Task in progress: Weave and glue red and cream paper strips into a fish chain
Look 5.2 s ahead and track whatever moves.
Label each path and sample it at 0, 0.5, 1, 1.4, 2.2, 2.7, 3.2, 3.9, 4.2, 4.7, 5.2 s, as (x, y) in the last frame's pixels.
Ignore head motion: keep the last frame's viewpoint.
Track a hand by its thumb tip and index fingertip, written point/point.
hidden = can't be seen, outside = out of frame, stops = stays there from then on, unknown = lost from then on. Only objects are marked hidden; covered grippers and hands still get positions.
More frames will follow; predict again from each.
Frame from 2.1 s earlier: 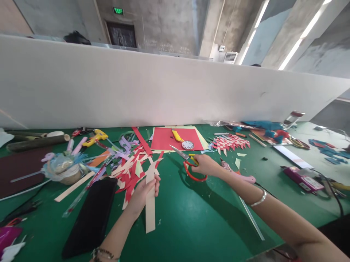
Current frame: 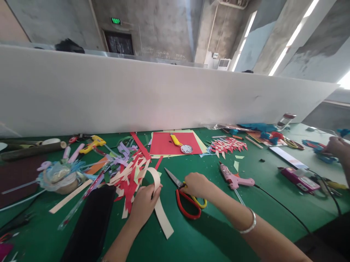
yellow utility knife: (176, 140) (173, 138) (171, 131) (156, 146) (140, 150) stops
round white patterned disc: (186, 149) (186, 149) (186, 149) (186, 149) (184, 149) (167, 146) (146, 146) (140, 142) stops
left hand: (163, 188)/(164, 191) (163, 189)/(162, 194) (160, 188)/(161, 195) (161, 188)/(158, 200) (162, 188)/(159, 201) stops
right hand: (182, 189)/(187, 188) (171, 142)/(174, 140) (170, 135)/(170, 135) (154, 145)/(154, 145) (183, 149)/(183, 147) (167, 148)/(166, 145) (146, 147)/(146, 144) (142, 142)/(144, 139) (158, 140)/(160, 138) (171, 138)/(173, 137) (189, 139)/(192, 137)

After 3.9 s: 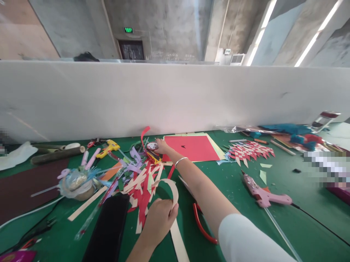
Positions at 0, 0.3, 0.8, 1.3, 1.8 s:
right hand: (154, 147)/(156, 143) (171, 144)/(172, 142) (184, 142)/(186, 140) (203, 143)/(206, 141) (205, 140)/(207, 139)

